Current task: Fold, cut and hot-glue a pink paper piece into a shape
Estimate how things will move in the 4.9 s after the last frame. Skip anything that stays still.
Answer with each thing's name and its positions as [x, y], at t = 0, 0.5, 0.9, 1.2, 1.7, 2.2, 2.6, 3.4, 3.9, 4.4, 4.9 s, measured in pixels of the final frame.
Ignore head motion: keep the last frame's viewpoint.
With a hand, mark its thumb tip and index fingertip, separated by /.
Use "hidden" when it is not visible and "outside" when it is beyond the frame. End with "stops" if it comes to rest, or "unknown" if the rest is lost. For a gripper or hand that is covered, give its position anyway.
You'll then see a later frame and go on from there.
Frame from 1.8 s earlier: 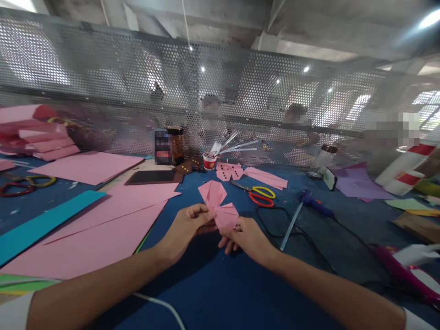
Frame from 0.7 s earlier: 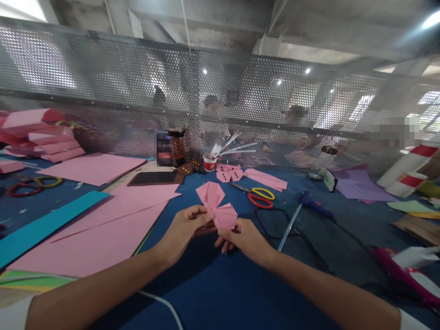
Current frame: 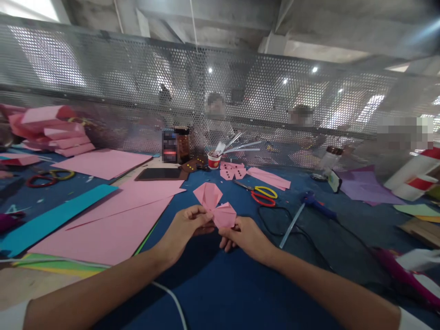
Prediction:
left hand: [215, 214]/[212, 218] [213, 213]/[210, 216] [210, 210]/[208, 213] [211, 210]/[210, 214] [213, 212]/[211, 215] [212, 211]/[210, 215] [213, 214]/[212, 218] [220, 224]/[218, 220] [214, 217]/[213, 214] stops

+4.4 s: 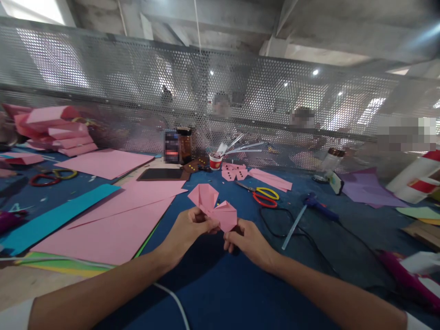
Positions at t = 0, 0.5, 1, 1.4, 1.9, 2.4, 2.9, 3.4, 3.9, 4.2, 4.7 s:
left hand: [221, 221]/[216, 221] [220, 220]/[216, 219] [220, 221]/[215, 221] [224, 226]/[219, 223] [219, 217]/[218, 218] [215, 212]/[217, 218] [215, 212]/[216, 219] [214, 209]/[217, 217] [212, 207]/[215, 214] stops
right hand: [227, 236]/[223, 236] [226, 229]/[222, 238] [231, 221]/[221, 241] [222, 233]/[221, 243] [222, 230]/[224, 239] [223, 228]/[224, 237] [223, 230]/[225, 240] [223, 226]/[224, 238] stops

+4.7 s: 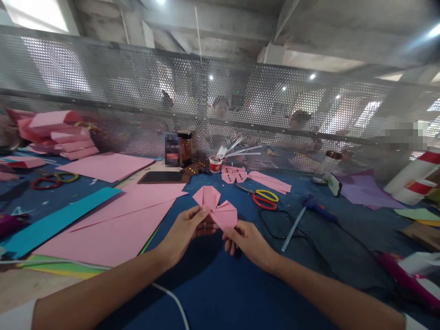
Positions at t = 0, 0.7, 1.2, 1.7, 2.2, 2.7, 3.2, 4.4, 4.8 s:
folded pink paper piece: [215, 209] [216, 208] [213, 212] [221, 215] [221, 218] [220, 218] [223, 218] [225, 220] [225, 223]
right hand: [224, 227]/[224, 239] [227, 227]/[226, 228] [230, 226]/[224, 218] [240, 219]/[229, 211] [247, 217]/[233, 208] [243, 210]/[237, 205] [243, 210]/[239, 206] [242, 212]/[241, 211] [242, 217]/[241, 219]

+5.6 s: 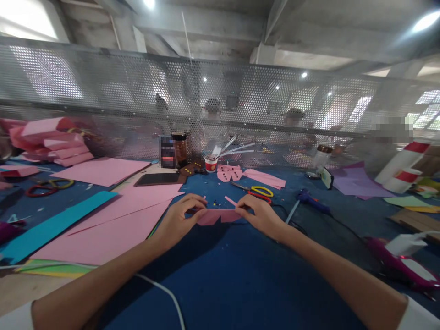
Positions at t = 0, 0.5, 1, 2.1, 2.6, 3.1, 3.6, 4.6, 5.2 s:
folded pink paper piece: [219, 215] [214, 223] [212, 272] [216, 277] [216, 278] [214, 281] [216, 282] [219, 283] [220, 279]
left hand: [206, 209]/[207, 212] [206, 204]/[207, 201] [214, 217]/[213, 216] [216, 226]/[215, 230] [214, 228]/[215, 232] [214, 230]/[214, 233] [216, 225]/[214, 231] [217, 228]/[216, 235] [214, 229]/[212, 234]
right hand: [237, 209]/[237, 211] [233, 216]/[232, 219] [233, 204]/[230, 208] [221, 226]/[219, 226] [221, 228]/[218, 228] [222, 232]/[218, 231] [220, 229]/[218, 228] [221, 232]/[219, 232] [221, 233]/[217, 235]

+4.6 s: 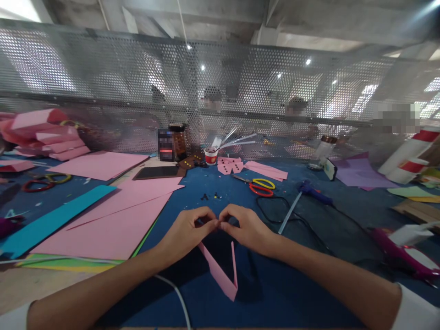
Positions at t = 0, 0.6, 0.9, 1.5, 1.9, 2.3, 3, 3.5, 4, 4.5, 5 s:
folded pink paper piece: [221, 274] [222, 270] [223, 267] [224, 267] [224, 268] [223, 265] [214, 255] [215, 252] [218, 242] [217, 237] [218, 234]
left hand: [219, 220]/[217, 227] [215, 221]/[214, 226] [215, 222]/[215, 227] [215, 223]/[214, 228] [216, 223]/[215, 228] [215, 220]/[215, 226] [213, 206]/[210, 212] [210, 203]/[208, 208] [208, 201]/[209, 197] [209, 206]/[211, 194] [223, 241]/[221, 233]
right hand: [223, 224]/[221, 225] [223, 226]/[218, 227] [222, 226]/[217, 227] [223, 226]/[218, 229] [222, 227]/[217, 229] [221, 226]/[217, 227] [229, 205]/[228, 212] [223, 225]/[219, 226] [226, 219]/[223, 216] [231, 211]/[228, 209] [231, 211]/[229, 209]

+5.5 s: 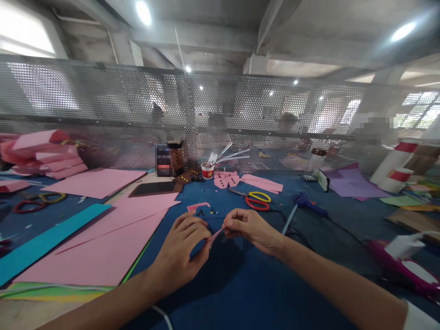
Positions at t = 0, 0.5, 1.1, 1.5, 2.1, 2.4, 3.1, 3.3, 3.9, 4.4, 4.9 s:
folded pink paper piece: [210, 238] [204, 215] [206, 215] [207, 216] [210, 214] [210, 214] [213, 214] [212, 214] [208, 213] stops
right hand: [227, 223]/[226, 225] [217, 236]/[219, 234] [216, 235]/[218, 236] [215, 239]/[217, 239] [215, 239]/[216, 240] [215, 238]/[217, 242] [215, 242]/[218, 243] [214, 240]/[217, 238] [220, 241]/[217, 241] [220, 243]/[217, 244] [219, 244]/[218, 244]

